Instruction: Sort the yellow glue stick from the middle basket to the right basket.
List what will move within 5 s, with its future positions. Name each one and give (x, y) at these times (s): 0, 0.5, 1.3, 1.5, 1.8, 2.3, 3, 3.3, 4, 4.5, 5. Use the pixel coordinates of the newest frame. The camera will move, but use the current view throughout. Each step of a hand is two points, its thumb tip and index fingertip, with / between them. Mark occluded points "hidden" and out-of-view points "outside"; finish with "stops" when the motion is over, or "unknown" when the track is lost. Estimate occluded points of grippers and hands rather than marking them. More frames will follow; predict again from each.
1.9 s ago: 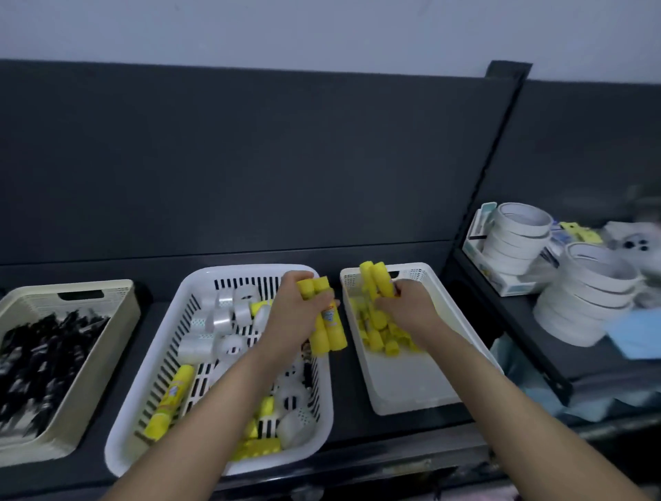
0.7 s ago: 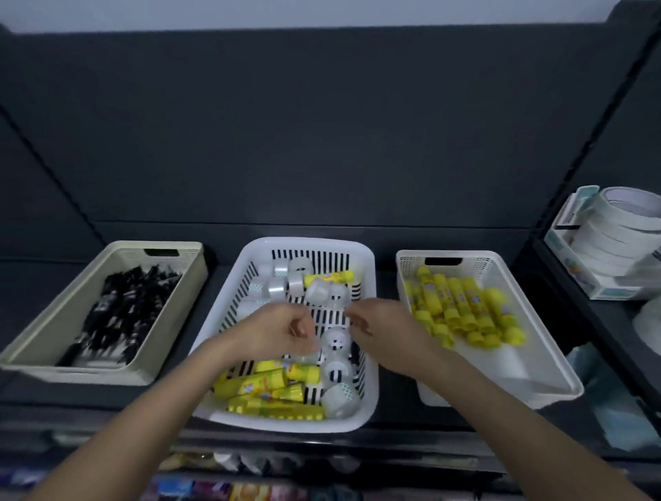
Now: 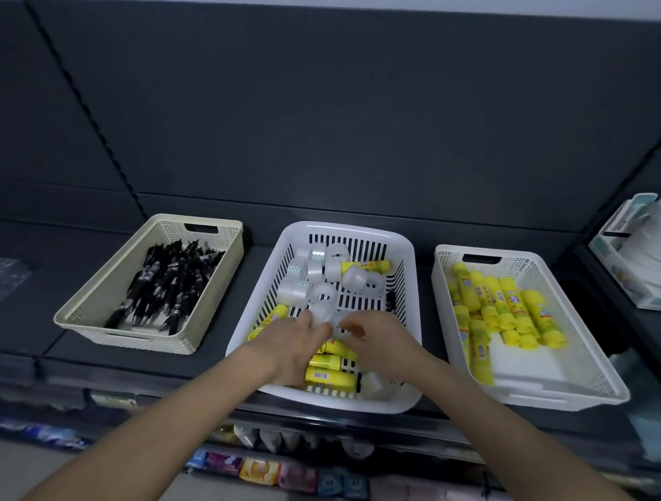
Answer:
bunch of yellow glue sticks: (328, 365) (314, 300) (228, 280) (228, 280) (233, 281) (339, 267) (490, 278) (489, 288) hidden hidden hidden
pair of yellow glue sticks: hidden (314, 347) (277, 350) (268, 355) (276, 353) (407, 292) (529, 293) (524, 298) hidden hidden hidden
yellow glue stick: (366, 267) (366, 267) (366, 267) (366, 267) (366, 267) (366, 267) (366, 267) (366, 267) (380, 264) (370, 255) (347, 230)
left hand: (299, 374)/(323, 331) (307, 324)/(306, 300) (243, 288)/(233, 275) (244, 289)/(234, 275) (248, 288)/(238, 271) (350, 277)/(345, 262) (503, 286)/(482, 267) (484, 278)/(472, 258) (368, 267)/(368, 270) (371, 262)/(361, 257) (356, 211)/(352, 228)
right hand: (345, 330)/(343, 332) (356, 308)/(345, 301) (291, 338)/(298, 335) (262, 336)/(277, 334) (264, 350)/(272, 327) (387, 274)/(391, 256) (514, 293)/(519, 269) (526, 271)/(523, 254) (392, 268)/(388, 271) (376, 301)/(368, 303) (396, 257)/(390, 259)

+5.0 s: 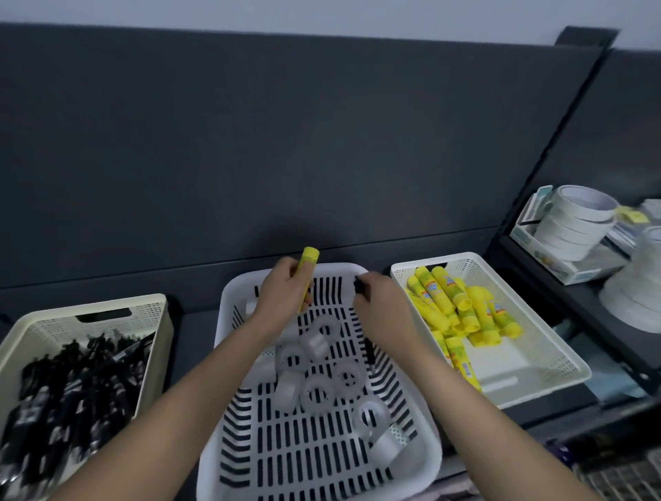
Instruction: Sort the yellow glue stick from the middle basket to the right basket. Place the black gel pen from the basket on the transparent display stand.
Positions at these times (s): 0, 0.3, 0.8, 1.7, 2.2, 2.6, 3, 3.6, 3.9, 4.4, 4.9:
yellow glue stick: (306, 277) (383, 295) (451, 291) hidden hidden hidden hidden hidden hidden hidden hidden
black gel pen: (365, 315) (450, 313) (508, 321) (271, 361) (89, 399) hidden hidden hidden hidden hidden hidden
beige basket of black pens: (77, 393) (77, 393) (77, 393) (77, 393) (77, 393) (126, 392) (117, 398) (2, 424) outside outside outside
left hand: (311, 255)/(310, 273) (391, 284)/(385, 273) (465, 292)/(453, 290) (165, 357)/(165, 345) outside outside outside outside outside outside outside
right hand: (364, 294)/(359, 297) (440, 266)/(426, 256) (493, 288)/(492, 294) (249, 336)/(234, 339) (87, 383)/(75, 357) (145, 386)/(121, 372) (154, 385)/(150, 351) (24, 406)/(31, 365) outside outside outside

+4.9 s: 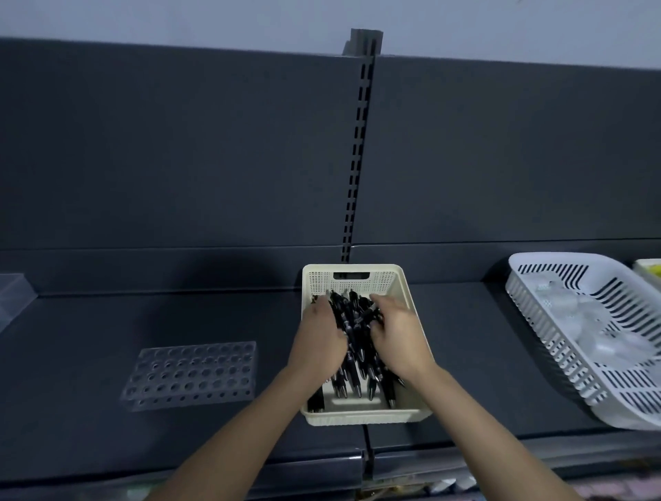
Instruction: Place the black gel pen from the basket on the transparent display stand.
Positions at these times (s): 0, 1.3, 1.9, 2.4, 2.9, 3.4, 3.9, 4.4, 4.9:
bunch of black gel pens: (333, 336) (301, 302) (135, 331) (74, 367) (72, 368) (72, 370) (87, 353) (74, 366) (65, 373)
black gel pen: hidden (374, 277) (193, 301) (120, 318) (127, 333) (125, 340) (125, 337) stops
black gel pen: hidden hidden hidden hidden hidden hidden (105, 327) (142, 318) (137, 334)
left hand: (333, 326)/(335, 307) (314, 277)/(314, 281) (150, 306)/(152, 301) (85, 343)/(95, 335) (84, 347)/(89, 337) (81, 345)/(82, 336) (104, 335)/(109, 318) (89, 344)/(88, 331) (85, 346)/(83, 334)
right hand: (385, 324)/(370, 305) (373, 261)/(380, 271) (205, 279)/(202, 278) (121, 296)/(124, 294) (126, 316)/(136, 320) (123, 326)/(125, 323) (118, 316)/(120, 328) (154, 309)/(152, 310) (147, 330)/(144, 329)

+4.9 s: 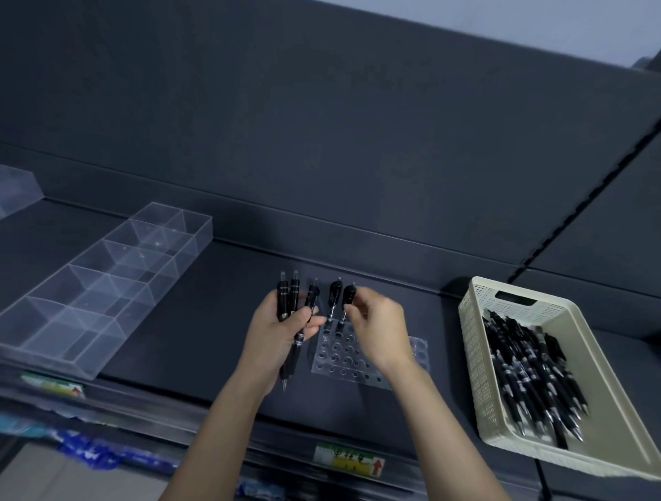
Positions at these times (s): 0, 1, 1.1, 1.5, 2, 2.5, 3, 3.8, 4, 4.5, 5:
bunch of black gel pens: (292, 327) (293, 330) (291, 330) (305, 336) (325, 332) hidden hidden hidden hidden hidden hidden
black gel pen: hidden (372, 297) (365, 300) (358, 307) stops
black gel pen: hidden hidden hidden hidden (355, 311) (393, 296) (373, 313) stops
black gel pen: hidden hidden hidden hidden hidden (314, 316) (314, 321) (413, 309) (400, 305) (383, 317) (384, 315)
left hand: (309, 307)/(310, 296) (309, 308)/(318, 299) (307, 309)/(314, 302) (324, 322)/(332, 309) (351, 325)/(357, 322) (327, 302)/(329, 318) (323, 312)/(330, 306) (351, 327)/(340, 320) (347, 343)/(319, 312) (347, 347)/(324, 314) (337, 316)/(315, 281)
right hand: (350, 305)/(345, 303) (385, 278)/(382, 271) (374, 283)/(371, 276) (364, 296)/(359, 295) (367, 302)/(366, 307) (406, 275)/(412, 284) (377, 302)/(384, 301) (427, 283)/(428, 290) (413, 284)/(412, 287) (392, 307)/(390, 304) (411, 323)/(406, 310)

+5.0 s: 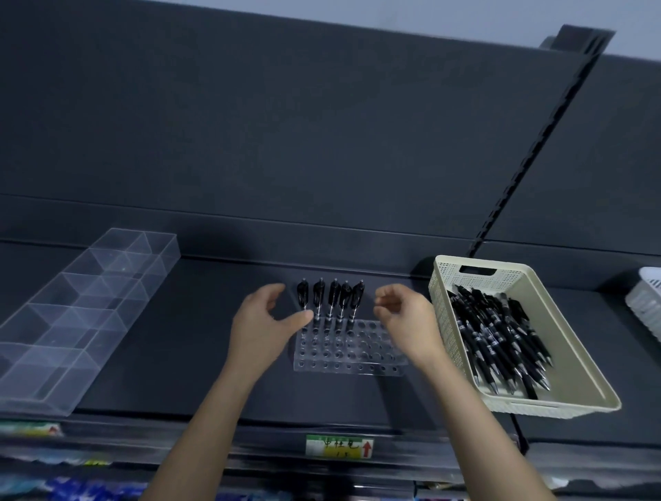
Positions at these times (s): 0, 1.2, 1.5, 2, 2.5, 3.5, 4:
bunch of black gel pens: hidden (477, 334) (482, 330) (484, 305) (471, 300) (427, 300) (310, 308)
black gel pen: hidden hidden hidden hidden (491, 311) (477, 329) (407, 297)
left hand: (308, 311)/(284, 281) (507, 325)/(474, 310) (513, 331)/(458, 285) (488, 299)/(483, 295) (488, 278)/(474, 277) (456, 282)/(440, 279) (338, 289)/(313, 280)
right hand: (381, 307)/(375, 296) (555, 329)/(536, 328) (557, 327)/(539, 315) (552, 327)/(536, 321) (487, 305)/(501, 315) (447, 305)/(452, 317) (403, 295)/(405, 292)

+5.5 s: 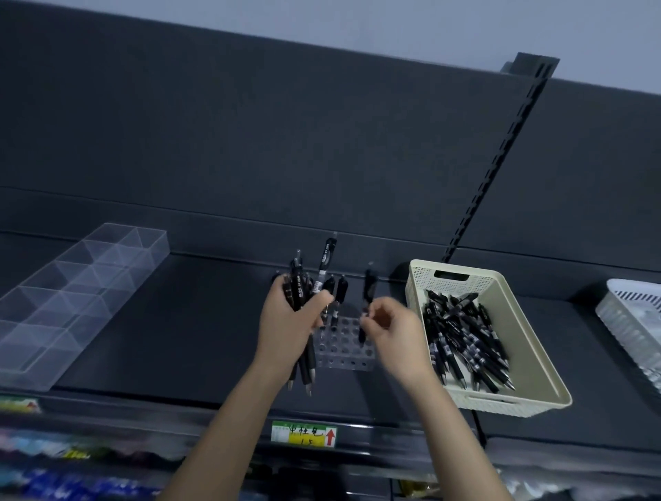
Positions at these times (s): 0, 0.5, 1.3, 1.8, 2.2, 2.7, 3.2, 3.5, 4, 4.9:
bunch of black gel pens: (306, 315) (287, 332) (314, 339) (305, 345) (292, 345) (299, 353) (317, 351) (297, 359) (280, 362) (262, 348)
black gel pen: (367, 304) (358, 296) (354, 301) (351, 303) (351, 303) (351, 303) (351, 303) (351, 303) (351, 303) hidden
black gel pen: hidden hidden (349, 301) (389, 290) (362, 305) (361, 304) (361, 304) (361, 304) (361, 304) hidden
black gel pen: hidden hidden hidden hidden hidden hidden (358, 342) (391, 296) (370, 305) (368, 305)
left hand: (331, 295)/(316, 291) (316, 312)/(302, 312) (347, 329)/(339, 325) (323, 316)/(322, 316) (307, 324)/(309, 319) (323, 327)/(316, 323) (337, 321)/(335, 323) (316, 317)/(316, 328) (286, 341)/(283, 330) (281, 318)/(282, 313)
right hand: (361, 319)/(367, 323) (355, 303)/(361, 305) (352, 301)/(351, 308) (390, 283)/(402, 294) (360, 302)/(371, 308) (357, 323)/(361, 317) (356, 345)/(363, 346) (391, 293)/(398, 296) (370, 303)/(379, 305) (287, 337)/(287, 339)

